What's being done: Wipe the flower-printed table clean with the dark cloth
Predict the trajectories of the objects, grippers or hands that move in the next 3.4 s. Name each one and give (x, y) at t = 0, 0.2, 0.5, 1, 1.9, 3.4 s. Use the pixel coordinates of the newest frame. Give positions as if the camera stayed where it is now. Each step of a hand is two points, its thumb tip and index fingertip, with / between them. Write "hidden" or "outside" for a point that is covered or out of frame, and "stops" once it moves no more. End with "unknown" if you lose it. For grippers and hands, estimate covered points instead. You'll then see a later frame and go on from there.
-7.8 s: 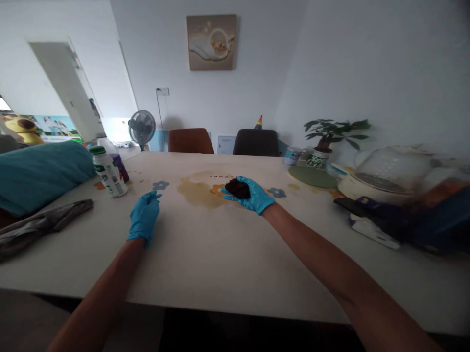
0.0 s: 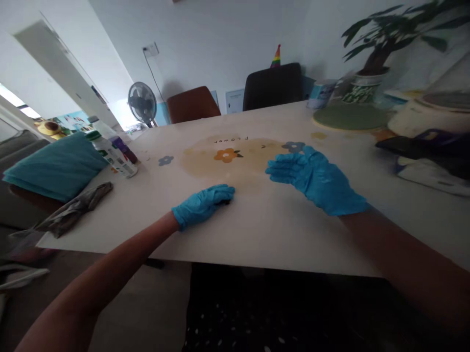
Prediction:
dark cloth: (224, 201) (235, 210) (267, 246) (162, 201) hidden hidden
left hand: (221, 204)/(232, 200) (230, 214)/(247, 207) (263, 245)/(275, 242) (171, 193)/(171, 188) (355, 235)/(354, 216) (333, 187)/(335, 180)
right hand: (304, 141)/(285, 152) (322, 134)/(295, 145) (333, 128)/(302, 136) (343, 122)/(309, 135) outside outside

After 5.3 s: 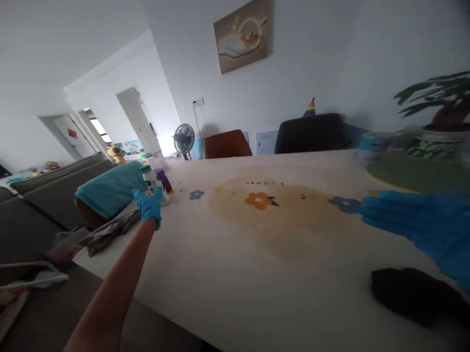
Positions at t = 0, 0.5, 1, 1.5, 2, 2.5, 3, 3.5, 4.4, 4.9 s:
white bottle with green cap: (152, 182) (154, 184) (205, 191) (261, 217) (284, 233) (295, 233) (256, 201) (237, 185) (254, 169) (280, 165)

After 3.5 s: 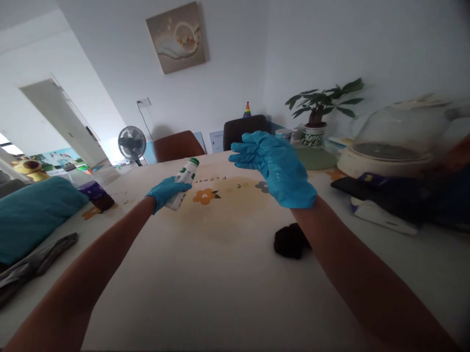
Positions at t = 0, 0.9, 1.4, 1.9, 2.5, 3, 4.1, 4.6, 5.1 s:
white bottle with green cap: (181, 185) (199, 167) (221, 161) (236, 168) (259, 179) (253, 203) (215, 216) (137, 221) (127, 207)
left hand: (192, 186)/(186, 185) (206, 172)/(200, 167) (225, 168)/(220, 164) unknown
right hand: (252, 128)/(244, 137) (268, 120)/(258, 128) (292, 106)/(278, 115) (330, 81)/(303, 105) (357, 71)/(335, 86) (344, 78)/(332, 84) (304, 90)/(304, 96) (297, 96)/(298, 100) (284, 115)/(281, 112)

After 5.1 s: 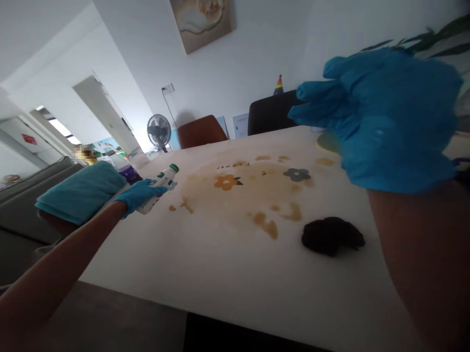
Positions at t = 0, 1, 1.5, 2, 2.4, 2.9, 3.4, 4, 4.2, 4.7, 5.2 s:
white bottle with green cap: (156, 190) (178, 161) (199, 154) (220, 146) (236, 141) (264, 139) (296, 155) (306, 187) (291, 188) (264, 205) (269, 232)
left hand: (168, 186)/(161, 191) (185, 163)/(176, 161) unknown
right hand: (338, 76)/(335, 69) (315, 96)/(308, 89) (320, 97)/(309, 91) (331, 91)/(323, 85) (350, 76)/(348, 71) (397, 45)/(395, 40) outside outside outside outside (374, 89)/(362, 86)

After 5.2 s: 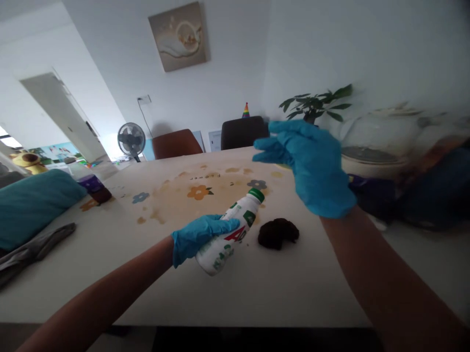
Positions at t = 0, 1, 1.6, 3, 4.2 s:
white bottle with green cap: (230, 233) (221, 202) (197, 214) (156, 201) (179, 171)
left hand: (238, 223)/(237, 232) (225, 216)/(220, 202) (196, 228)/(196, 212) (164, 204)/(160, 201) (186, 174)/(179, 172)
right hand: (282, 130)/(275, 128) (289, 179)/(286, 175) (291, 181)/(286, 176) (285, 187)/(281, 181) (287, 189)/(285, 181)

